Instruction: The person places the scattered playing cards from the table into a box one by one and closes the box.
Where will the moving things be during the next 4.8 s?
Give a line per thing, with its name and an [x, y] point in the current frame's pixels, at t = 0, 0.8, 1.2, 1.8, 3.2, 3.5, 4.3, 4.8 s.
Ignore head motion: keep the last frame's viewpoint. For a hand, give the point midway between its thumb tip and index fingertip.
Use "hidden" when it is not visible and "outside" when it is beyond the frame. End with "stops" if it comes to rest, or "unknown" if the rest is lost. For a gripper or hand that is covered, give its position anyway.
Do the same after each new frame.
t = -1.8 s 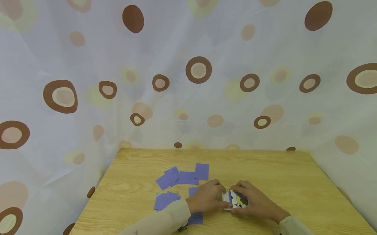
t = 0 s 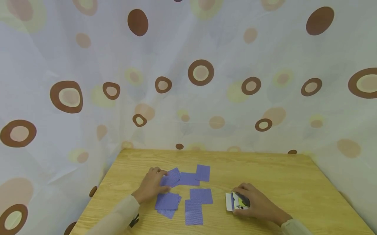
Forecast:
blue-backed playing card: [168, 180] [168, 180] [168, 180] [170, 181] [174, 180] [177, 181] [182, 183] [186, 185]
left hand: [175, 179] [171, 180] [170, 182] [170, 185] [175, 180] [177, 182] [182, 184] [186, 185]

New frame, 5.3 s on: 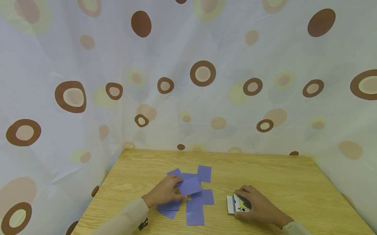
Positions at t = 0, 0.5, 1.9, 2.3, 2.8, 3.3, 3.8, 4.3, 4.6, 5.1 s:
blue-backed playing card: [190, 187] [193, 188] [203, 192] [207, 195] [211, 197] [213, 199] [217, 199] [219, 200] [221, 201] [223, 201]
left hand: [189, 186] [193, 187] [202, 192] [206, 193] [209, 196] [212, 197] [216, 197] [217, 197] [219, 198] [221, 199]

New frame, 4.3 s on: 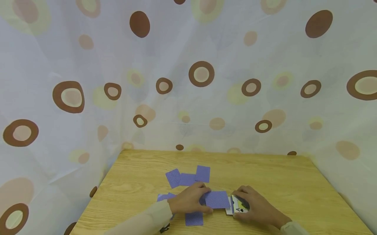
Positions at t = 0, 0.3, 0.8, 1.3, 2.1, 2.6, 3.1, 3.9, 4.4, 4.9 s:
blue-backed playing card: [217, 200] [219, 201] [221, 201] [221, 203] [224, 203] [226, 204] [227, 204] hidden hidden hidden
left hand: [216, 198] [217, 198] [220, 199] [220, 200] [225, 200] [230, 201] [227, 199] [232, 200] [233, 203] [228, 204]

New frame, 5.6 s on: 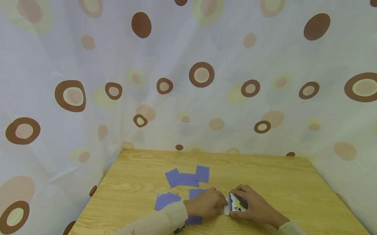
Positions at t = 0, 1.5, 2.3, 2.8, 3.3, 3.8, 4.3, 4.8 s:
blue-backed playing card: [173, 178] [174, 178] [172, 178] [171, 180] [169, 184] stops
left hand: [228, 204] [182, 176] [177, 177] [175, 177] [172, 181] [169, 182] stops

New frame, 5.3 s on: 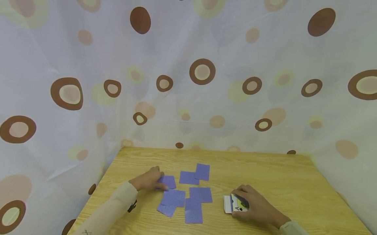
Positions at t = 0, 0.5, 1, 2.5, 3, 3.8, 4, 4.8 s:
blue-backed playing card: [167, 182] [165, 183] [165, 178] [175, 185] [179, 187] [188, 191] [190, 191] [198, 194]
left hand: [170, 182] [168, 183] [169, 177] [179, 184] [183, 186] [190, 189] [192, 189] [199, 192]

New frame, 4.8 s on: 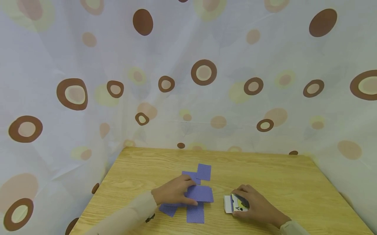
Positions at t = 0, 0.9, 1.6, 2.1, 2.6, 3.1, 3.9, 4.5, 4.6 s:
blue-backed playing card: [200, 194] [207, 196] [213, 199] [217, 200] [218, 200] [221, 201] [222, 202] stops
left hand: [201, 191] [209, 193] [214, 196] [218, 198] [219, 198] [221, 198] [223, 198] [226, 197] [226, 197]

